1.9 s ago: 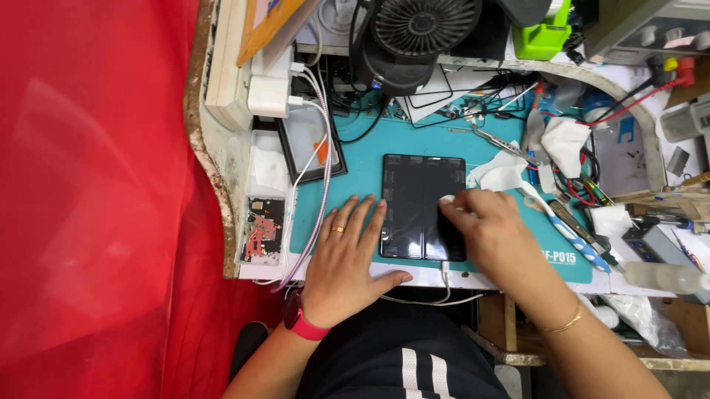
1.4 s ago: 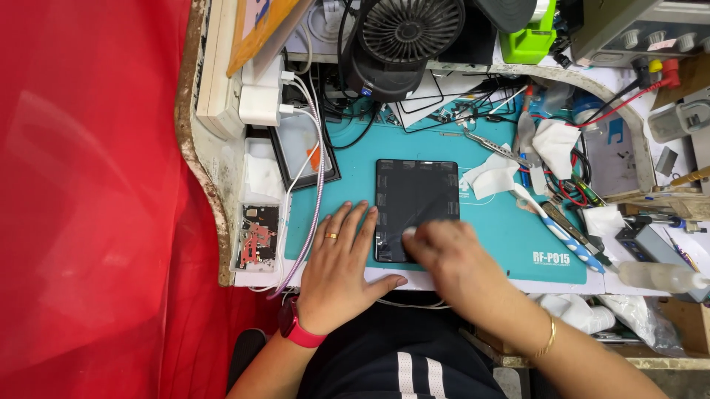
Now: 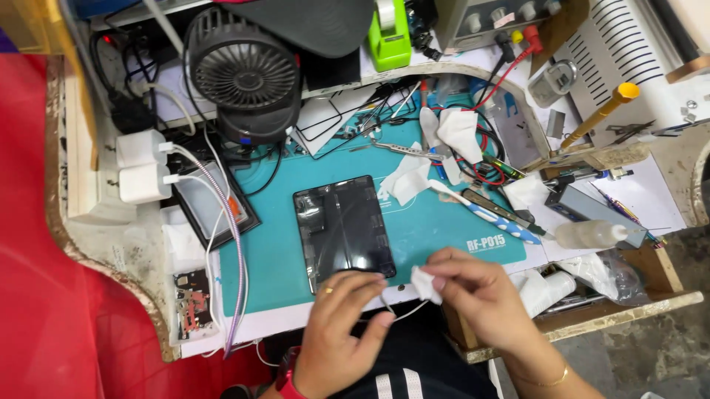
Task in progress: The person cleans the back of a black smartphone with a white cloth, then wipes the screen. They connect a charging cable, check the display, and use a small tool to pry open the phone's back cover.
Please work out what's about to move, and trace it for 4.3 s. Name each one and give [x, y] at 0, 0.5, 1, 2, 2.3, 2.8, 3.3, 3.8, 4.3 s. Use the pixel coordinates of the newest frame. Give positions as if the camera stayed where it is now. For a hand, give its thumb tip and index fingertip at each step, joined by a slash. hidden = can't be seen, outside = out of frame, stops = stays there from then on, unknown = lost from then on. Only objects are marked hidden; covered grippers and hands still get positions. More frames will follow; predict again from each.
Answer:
small white cleaning cloth: [425, 284] [447, 279] [444, 289] [440, 300] [438, 299] [419, 300] [423, 304] [408, 224] [382, 210]
clear plastic squeeze bottle: [590, 234] [590, 234] [590, 234] [557, 266] [549, 268] [584, 233] [603, 240] stops
left hand: [391, 310]/[385, 287] [447, 279]/[436, 282] [444, 285]/[440, 282] [434, 295]/[437, 290] [432, 294]/[437, 288] [415, 295]/[416, 290] [419, 298]/[417, 289] [401, 298]/[397, 272] [389, 280]/[348, 229]
right hand: [434, 282]/[420, 274] [448, 278]/[441, 270] [452, 292]/[447, 284] [540, 270]/[532, 261] [544, 265]/[538, 259] [574, 236]/[599, 227] [576, 244]/[659, 235] [411, 229]/[406, 222] [385, 213]/[381, 211]

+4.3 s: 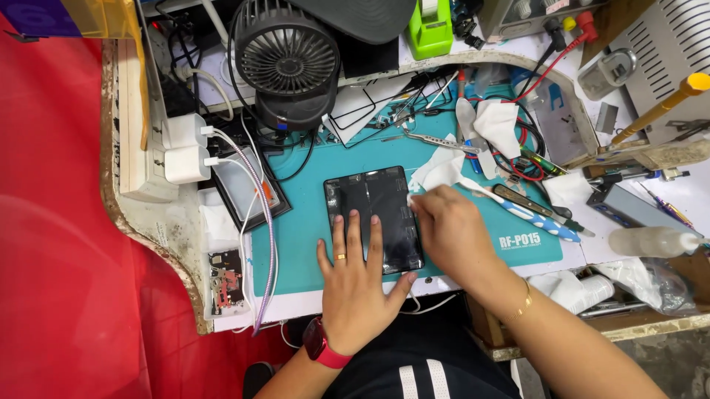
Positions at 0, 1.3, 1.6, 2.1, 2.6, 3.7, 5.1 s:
large black foldable phone: [373, 222] [373, 222] [373, 222] [373, 222] [373, 222] [360, 214] hidden
small white cleaning cloth: [412, 201] [422, 241] [422, 264] [525, 158] stops
white and lilac charging cable: [415, 303] [415, 303] [415, 303] [415, 303] [415, 303] [408, 305] [316, 308]
left hand: [416, 271]/[377, 218] [398, 270]/[374, 220] [396, 270]/[372, 220] [334, 298]/[337, 271] [335, 297]/[331, 262] [270, 327]/[271, 281] [281, 228]/[285, 206]
right hand: [414, 204]/[410, 202] [421, 251]/[426, 260] [430, 277]/[422, 262] [540, 195]/[541, 191] [470, 249]/[472, 214] [407, 249]/[397, 228] [416, 120]/[418, 115]

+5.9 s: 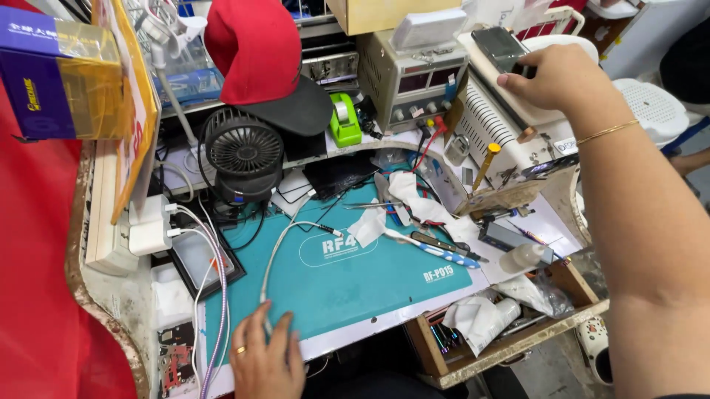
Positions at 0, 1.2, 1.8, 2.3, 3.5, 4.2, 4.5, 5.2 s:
black flip smartphone: [501, 52] [339, 267] [291, 272] [315, 238] [332, 249] [329, 254] [347, 246] [341, 248]
white and lilac charging cable: [265, 294] [307, 352] stops
left hand: [296, 335]/[291, 314] [330, 308]/[320, 276] [238, 258]/[300, 243] [269, 205]/[322, 197] [298, 220]/[345, 213] [293, 221]/[326, 208] [330, 230]/[334, 225] [329, 227]/[345, 227]
right hand: [497, 77]/[522, 63] [373, 279]/[354, 280] [330, 311]/[326, 281] [355, 276]/[344, 255] [348, 320]/[362, 309] [338, 314]/[335, 258] [355, 289]/[357, 253] [319, 298]/[342, 243]

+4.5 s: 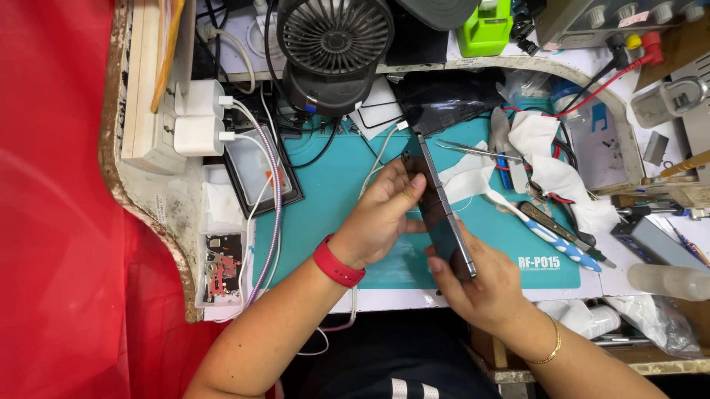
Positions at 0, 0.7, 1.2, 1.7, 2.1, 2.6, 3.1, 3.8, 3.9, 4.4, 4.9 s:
black flip smartphone: [438, 206] [434, 212] [421, 206] [399, 198] [402, 196] [405, 196] [413, 189] [431, 206] [430, 205] [444, 229] [487, 209]
left hand: [422, 179]/[428, 171] [425, 176]/[440, 177] [387, 157]/[450, 172] [351, 151]/[411, 119] [358, 148]/[422, 134] [363, 151]/[420, 126] [383, 161]/[442, 157] [425, 196]/[457, 167] [426, 195]/[456, 168] [440, 201]/[486, 209] [462, 246]/[449, 179]
right hand: [434, 263]/[451, 219] [394, 276]/[442, 210] [412, 268]/[431, 226] [431, 254]/[428, 219] [436, 250]/[417, 239] [444, 239]/[417, 224] [417, 262]/[422, 228] [430, 253]/[428, 232] [430, 253]/[426, 232] [501, 226]/[535, 169] [544, 194]/[529, 178]

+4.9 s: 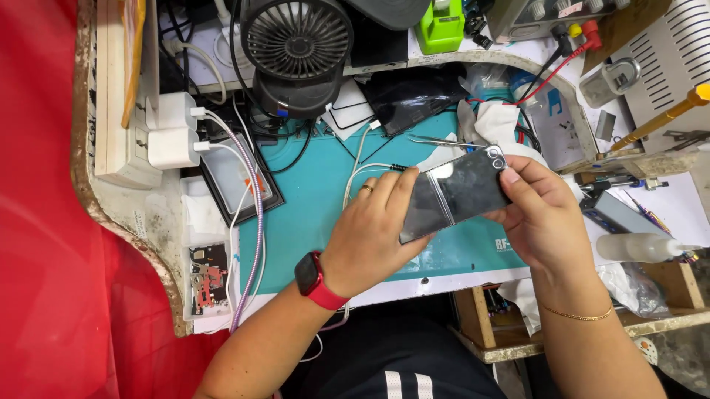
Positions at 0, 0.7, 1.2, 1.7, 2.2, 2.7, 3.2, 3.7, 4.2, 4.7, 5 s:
black flip smartphone: [455, 194] [435, 229] [422, 229] [405, 238] [406, 237] [399, 238] [410, 242] [408, 233] stops
square phone back cover: hidden hidden hidden hidden hidden hidden [409, 224] [413, 185] [296, 192] [305, 190] [305, 190]
left hand: [436, 232]/[417, 170] [459, 275]/[446, 184] [426, 256]/[426, 192] [388, 237]/[416, 185] [385, 264]/[401, 214] [382, 259]/[397, 219] [386, 263]/[401, 209] [378, 179]/[390, 173] [283, 211]/[277, 199] [319, 216]/[315, 224] [380, 235]/[383, 242]
right hand: [506, 176]/[492, 163] [433, 238]/[426, 239] [463, 245]/[460, 221] [437, 257]/[425, 246] [438, 255]/[425, 246] [437, 240]/[407, 234] [452, 257]/[409, 233] [442, 176]/[435, 164] [488, 175]/[482, 165] [537, 156]/[537, 178] [591, 148]/[584, 160]

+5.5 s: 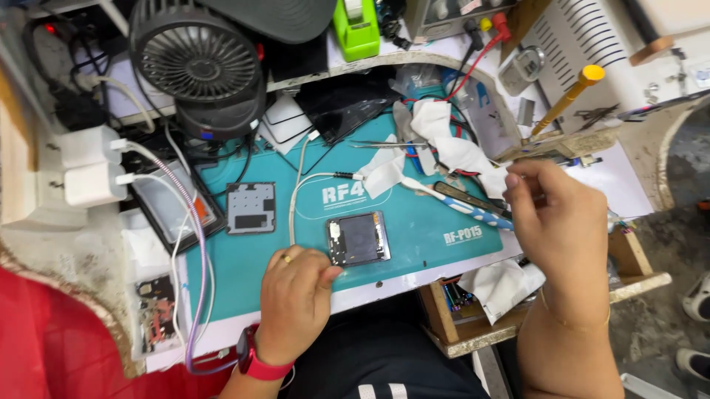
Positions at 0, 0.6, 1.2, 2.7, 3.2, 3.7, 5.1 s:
clear plastic squeeze bottle: [575, 228] [575, 228] [579, 228] hidden hidden hidden [652, 195]
left hand: [336, 269]/[325, 277] [370, 273]/[366, 224] [323, 265]/[331, 249] [355, 382]/[373, 288] [345, 378]/[355, 283] [358, 392]/[363, 290] [401, 372]/outside
right hand: [517, 181]/[511, 176] [529, 270]/[527, 267] [559, 236]/[599, 211] [424, 344]/[398, 352] [418, 321]/[392, 309] [433, 322]/[400, 322] [485, 188]/[478, 160]

